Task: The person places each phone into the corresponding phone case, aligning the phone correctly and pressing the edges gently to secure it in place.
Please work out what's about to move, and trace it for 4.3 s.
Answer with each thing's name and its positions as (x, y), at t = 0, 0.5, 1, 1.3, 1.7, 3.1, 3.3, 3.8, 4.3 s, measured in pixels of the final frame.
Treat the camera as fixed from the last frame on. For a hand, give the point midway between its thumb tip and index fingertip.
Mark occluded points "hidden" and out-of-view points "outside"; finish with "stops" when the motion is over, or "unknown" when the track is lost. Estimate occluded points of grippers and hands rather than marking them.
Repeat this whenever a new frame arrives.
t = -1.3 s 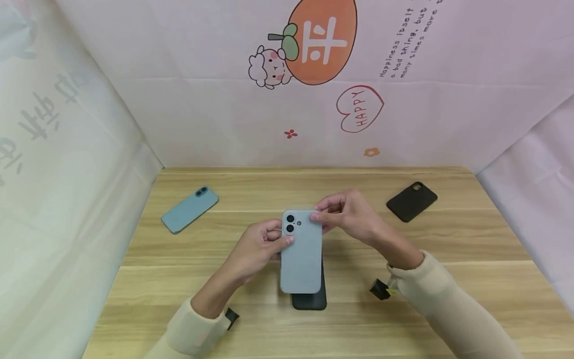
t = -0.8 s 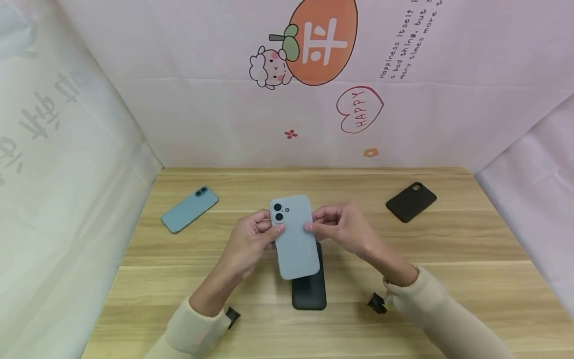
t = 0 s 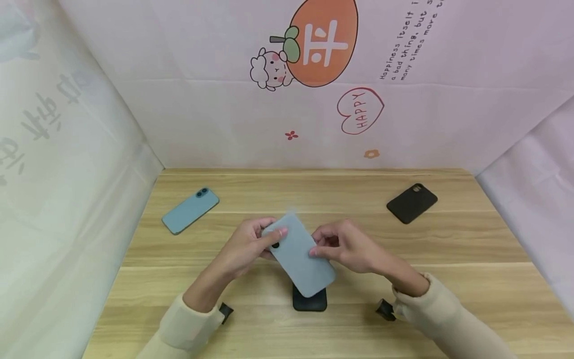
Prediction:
phone in pale gray-blue case: (299, 254) (305, 257) (303, 245) (300, 241) (298, 236) (297, 230) (293, 226) stops
left hand: (294, 230) (298, 239) (292, 229) (289, 225) (285, 221) (282, 217) (278, 213) stops
right hand: (316, 253) (321, 251) (330, 241) (330, 234) (331, 227) (331, 233) (324, 236) (321, 243) (320, 244)

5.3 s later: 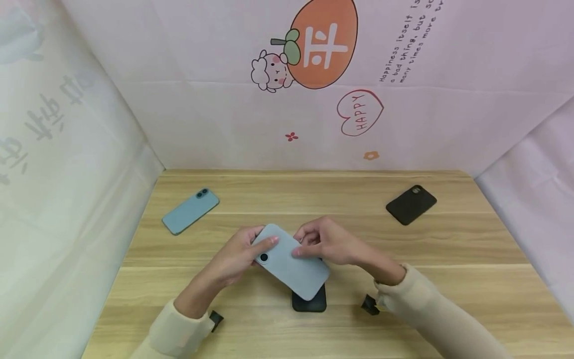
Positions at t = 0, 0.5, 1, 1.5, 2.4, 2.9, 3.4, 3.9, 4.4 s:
phone in pale gray-blue case: (291, 261) (276, 247) (265, 263) (267, 265) (264, 263) (266, 272) stops
left hand: (285, 238) (266, 239) (260, 254) (261, 258) (259, 254) (253, 242) (229, 224) (196, 207) (194, 207)
right hand: (300, 252) (289, 245) (283, 261) (283, 263) (284, 262) (295, 242) (346, 209) (414, 205) unknown

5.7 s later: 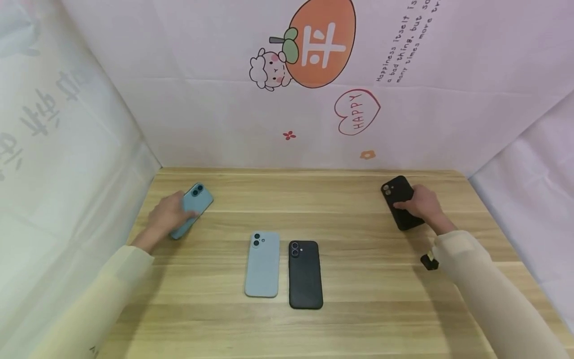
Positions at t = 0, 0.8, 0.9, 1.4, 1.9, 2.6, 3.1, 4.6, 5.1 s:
light blue phone: (192, 210) (202, 205) (210, 208) (248, 229) (274, 231) (281, 244) (294, 266) hidden hidden
black phone case: (403, 202) (398, 200) (395, 199) (365, 197) (338, 205) (302, 217) (293, 224) (309, 253) (310, 254)
left hand: (195, 206) (205, 193) (214, 197) (251, 214) (277, 216) (290, 215) (293, 216) (313, 241) (315, 245)
right hand: (408, 202) (402, 201) (398, 198) (368, 193) (339, 200) (305, 210) (295, 218) (308, 209) (308, 212)

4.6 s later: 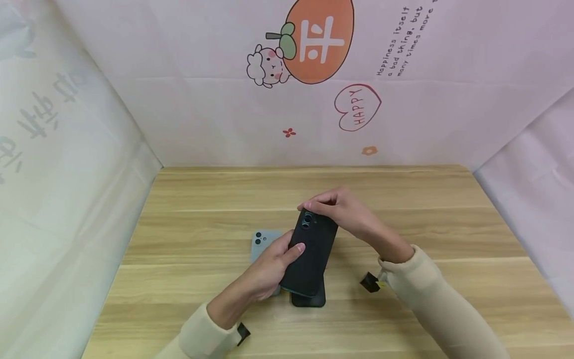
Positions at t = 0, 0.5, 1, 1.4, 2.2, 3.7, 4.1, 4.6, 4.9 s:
black phone case: (309, 252) (309, 254) (301, 245) (300, 243) (301, 244) (293, 239) (297, 246) (291, 225) (293, 225)
left hand: (314, 239) (316, 243) (309, 235) (306, 232) (309, 233) (289, 221) (291, 229) (278, 212) (279, 213)
right hand: (308, 208) (308, 210) (314, 208) (319, 210) (321, 211) (314, 245) (318, 243) (327, 214) (330, 212)

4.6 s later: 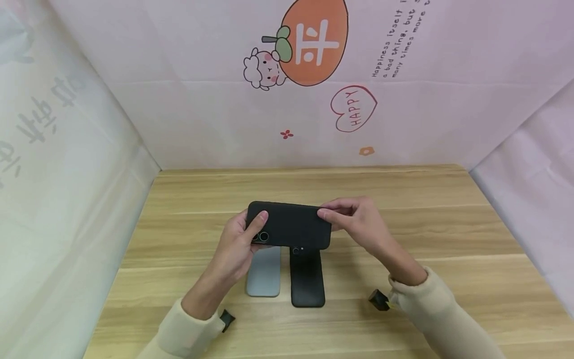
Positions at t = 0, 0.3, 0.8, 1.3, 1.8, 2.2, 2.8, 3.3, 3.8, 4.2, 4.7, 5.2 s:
black phone case: (289, 225) (291, 226) (291, 224) (280, 216) (280, 216) (282, 217) (283, 218) (289, 241) (288, 245) (295, 221) (326, 227) (349, 255)
left hand: (276, 213) (277, 213) (277, 213) (265, 206) (265, 206) (266, 206) (267, 206) (281, 224) (284, 227) (291, 215) (322, 223) (345, 250)
right hand: (324, 214) (327, 213) (326, 212) (317, 229) (314, 230) (315, 232) (314, 234) (309, 235) (299, 241) (309, 218) (340, 225) (361, 250)

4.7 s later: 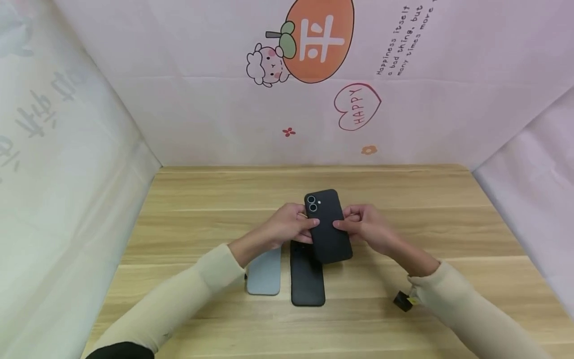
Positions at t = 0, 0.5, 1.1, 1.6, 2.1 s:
black phone case: (328, 226) (351, 255) (353, 268) stops
left hand: (324, 223) (347, 250) (347, 261) (350, 259) (352, 260)
right hand: (342, 225) (362, 250) (366, 264) stops

